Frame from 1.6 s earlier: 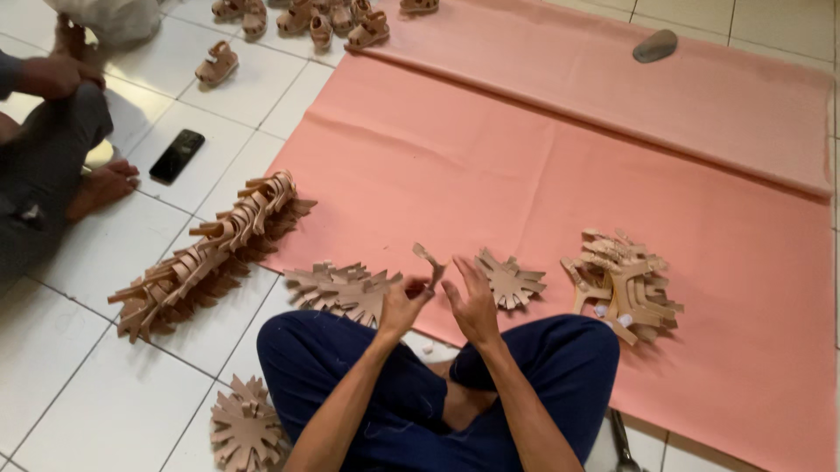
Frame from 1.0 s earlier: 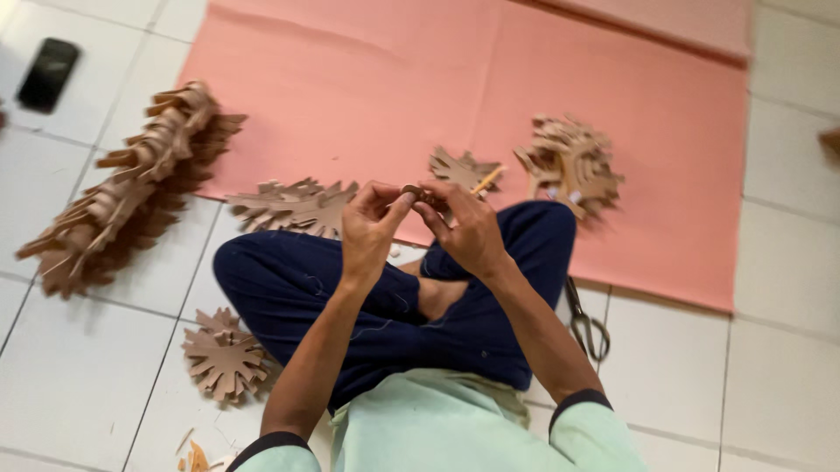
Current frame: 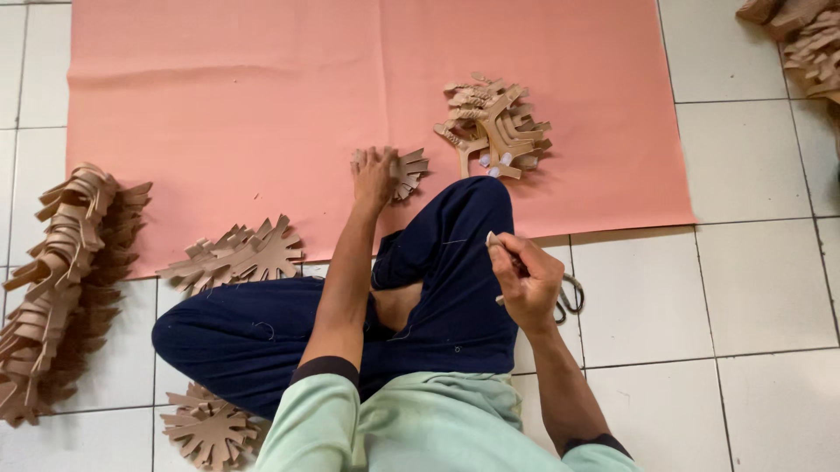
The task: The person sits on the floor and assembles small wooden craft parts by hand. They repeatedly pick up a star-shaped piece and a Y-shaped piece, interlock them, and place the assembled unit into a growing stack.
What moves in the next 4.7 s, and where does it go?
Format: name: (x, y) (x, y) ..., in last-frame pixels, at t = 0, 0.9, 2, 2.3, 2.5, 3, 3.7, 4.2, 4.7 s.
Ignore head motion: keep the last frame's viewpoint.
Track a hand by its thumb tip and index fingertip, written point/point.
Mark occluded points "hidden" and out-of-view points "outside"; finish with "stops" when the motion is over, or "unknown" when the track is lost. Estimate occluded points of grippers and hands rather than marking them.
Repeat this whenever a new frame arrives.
Y-shaped tan strap piece: (500, 266) (488, 267) (411, 252) (383, 274) (395, 271) (370, 276) (377, 276) (399, 299) (407, 250)
star-shaped tan piece: hidden (387, 178) (357, 305) (328, 261) (322, 264) (339, 300) (346, 300) (352, 308) (355, 319)
star-shaped tan piece: (390, 170) (302, 236) stops
left hand: (394, 177)/(395, 145) (386, 156)/(377, 144) (345, 305)/(349, 291) (312, 257)/(308, 239) (301, 246)/(280, 217) (315, 281)/(314, 262) (328, 281)/(324, 269) (335, 288)/(331, 274) (351, 301)/(340, 288)
right hand: (494, 246)/(494, 241) (484, 239)/(480, 233) (384, 217)/(377, 224) (348, 250)/(342, 247) (363, 237)/(352, 236) (344, 265)/(337, 269) (342, 273)/(343, 268) (353, 288)/(351, 271) (356, 293)/(356, 278)

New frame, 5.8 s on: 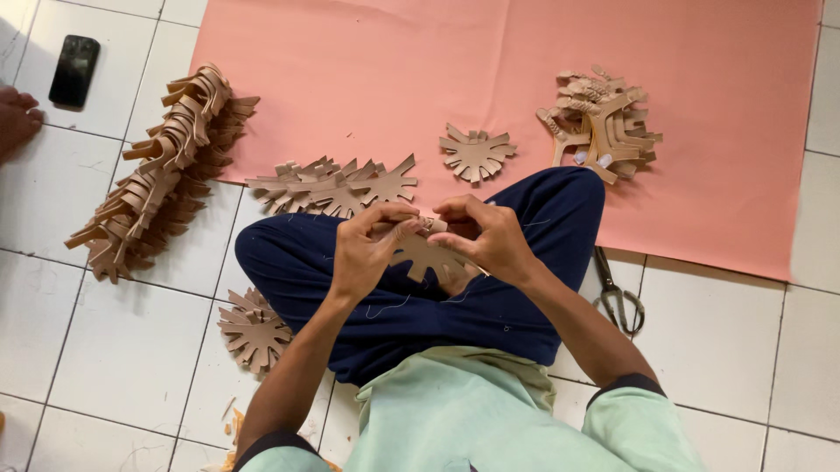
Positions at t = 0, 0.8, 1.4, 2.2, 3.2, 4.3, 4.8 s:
Y-shaped tan strap piece: (446, 232) (432, 226) (434, 242) (422, 211) (412, 203) (46, 283) (114, 244)
star-shaped tan piece: (428, 253) (428, 258) (432, 258) (426, 240) (405, 163) (32, 282) (120, 263)
left hand: (414, 223)/(414, 210) (425, 223)/(417, 203) (441, 224)/(445, 204) (416, 214)/(405, 177) (404, 206)/(397, 189) (47, 261)/(61, 264) (119, 221)/(121, 223)
right hand: (435, 243)/(441, 214) (443, 234)/(431, 206) (452, 219)/(442, 213) (436, 210)/(441, 205) (420, 203)/(419, 172) (325, 233)/(320, 213) (315, 238)/(315, 218)

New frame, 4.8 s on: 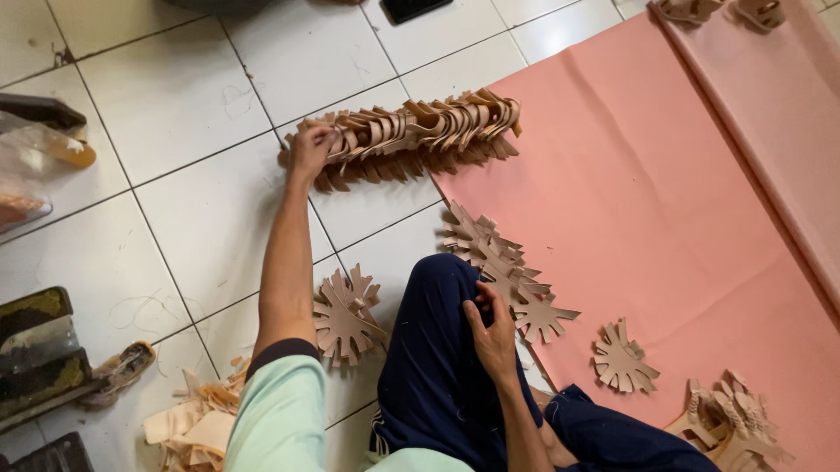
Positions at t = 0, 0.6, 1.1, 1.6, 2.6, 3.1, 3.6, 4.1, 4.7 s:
star-shaped tan piece: (542, 316) (542, 316) (542, 316) (506, 284) (574, 316) (561, 325) hidden hidden hidden
spread bunch of star-shaped pieces: (490, 256) (490, 256) (487, 251) (479, 250) (557, 296) (556, 312) (566, 321) (581, 341) (581, 341)
thin stack of star-shaped pieces: (623, 358) (623, 358) (623, 358) (623, 358) (615, 351) (621, 349) (600, 322) (580, 309) (580, 309)
left hand: (342, 128)/(339, 128) (466, 184)/(463, 180) (529, 286)/(535, 270) (483, 250)/(486, 238) (550, 300)/(549, 260) (522, 266)/(505, 250) (544, 302)/(533, 279) (473, 284)/(472, 271) (342, 313)/(296, 275)
right hand: (467, 304)/(477, 285) (486, 302)/(493, 289) (546, 335)/(547, 328) (522, 341)/(528, 332) (617, 370)/(640, 370) (620, 366)/(638, 372) (619, 342)/(640, 337) (659, 385)/(677, 384) (339, 344)/(357, 311)

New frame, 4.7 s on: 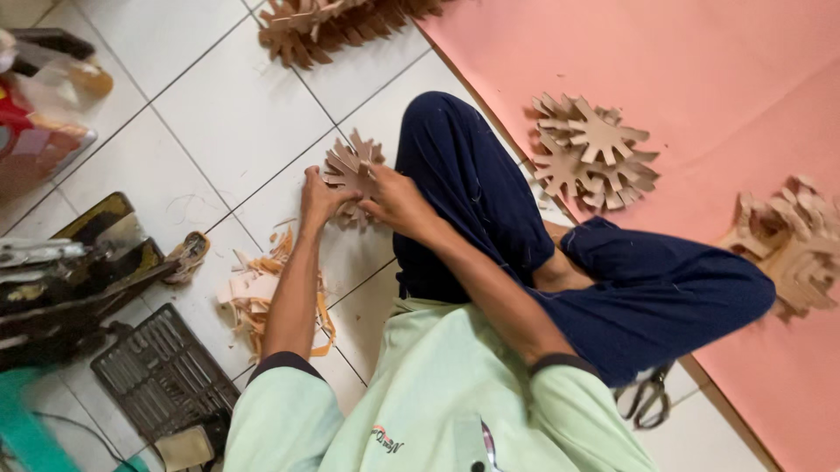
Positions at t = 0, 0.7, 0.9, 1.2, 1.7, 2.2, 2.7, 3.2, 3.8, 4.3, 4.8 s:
thick stack of star-shaped pieces: (354, 177) (586, 105) (604, 154) (616, 147) (666, 137) (667, 130) stops
Y-shaped tan strap piece: hidden hidden hidden hidden hidden (812, 267) (795, 217) (665, 175) (576, 273) stops
star-shaped tan piece: hidden hidden hidden hidden hidden hidden hidden hidden hidden (643, 122) (624, 137)
left hand: (363, 191)/(315, 164) (557, 137)/(553, 109) (580, 181)/(588, 159) (590, 174)/(586, 147) (624, 166)/(632, 132) (584, 156)/(582, 143) (638, 170)/(642, 154) (639, 164)/(641, 162) (614, 219)/(617, 212) (632, 129)/(643, 119) (613, 155)/(611, 147)
right hand: (355, 205)/(367, 174) (598, 150)/(639, 127) (592, 178)/(633, 154) (579, 186)/(624, 149) (660, 195)/(685, 185) (827, 262)/outside (758, 236)/(812, 223) (646, 194)/(692, 176) (604, 229)/(604, 222) (625, 257)/(624, 248) (630, 247)/(625, 237)

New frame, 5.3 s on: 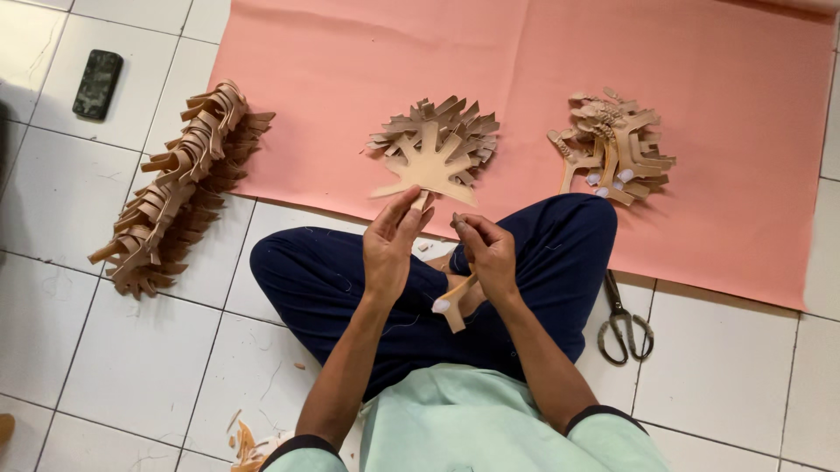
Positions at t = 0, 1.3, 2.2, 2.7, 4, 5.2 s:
Y-shaped tan strap piece: (458, 291) (496, 243) (464, 263) (447, 268) (472, 262) (450, 283)
star-shaped tan piece: (427, 169) (437, 210) (447, 184) (441, 176) (433, 178) (423, 215)
left hand: (414, 212)/(417, 191) (436, 243)/(435, 220) (433, 216)/(433, 195) (435, 219)/(425, 216) (441, 209)/(435, 188) (425, 220)/(417, 222)
right hand: (461, 224)/(453, 223) (444, 245)/(449, 233) (438, 228)/(441, 197) (437, 230)/(436, 204) (455, 203)/(456, 193) (428, 234)/(427, 213)

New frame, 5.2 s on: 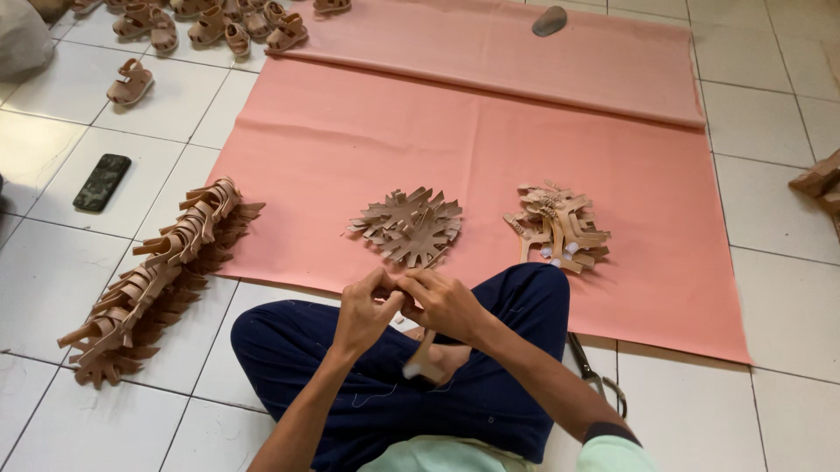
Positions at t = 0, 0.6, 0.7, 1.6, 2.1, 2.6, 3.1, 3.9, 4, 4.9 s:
Y-shaped tan strap piece: (424, 347) (423, 334) (435, 330) (414, 350) (416, 344) (410, 354) (424, 351) (465, 365) (446, 372) (425, 384)
star-shaped tan piece: (398, 286) (404, 264) (396, 259) (402, 279) (397, 268) (402, 276) (391, 284) (414, 314) (413, 316) (413, 336)
left hand: (399, 290)/(393, 292) (409, 273)/(406, 254) (405, 271)/(402, 253) (408, 285)/(403, 279) (404, 283)/(411, 276) (408, 287)/(414, 282) (401, 296)/(401, 291) (407, 303)/(409, 286) (407, 304)/(403, 296) (409, 305)/(405, 302)
right hand: (403, 302)/(401, 283) (420, 272)/(420, 253) (423, 274)/(420, 254) (412, 296)/(410, 267) (414, 295)/(412, 271) (417, 299)/(416, 285) (406, 306)/(406, 292) (417, 309)/(421, 286) (415, 308)/(414, 287) (420, 321)/(424, 303)

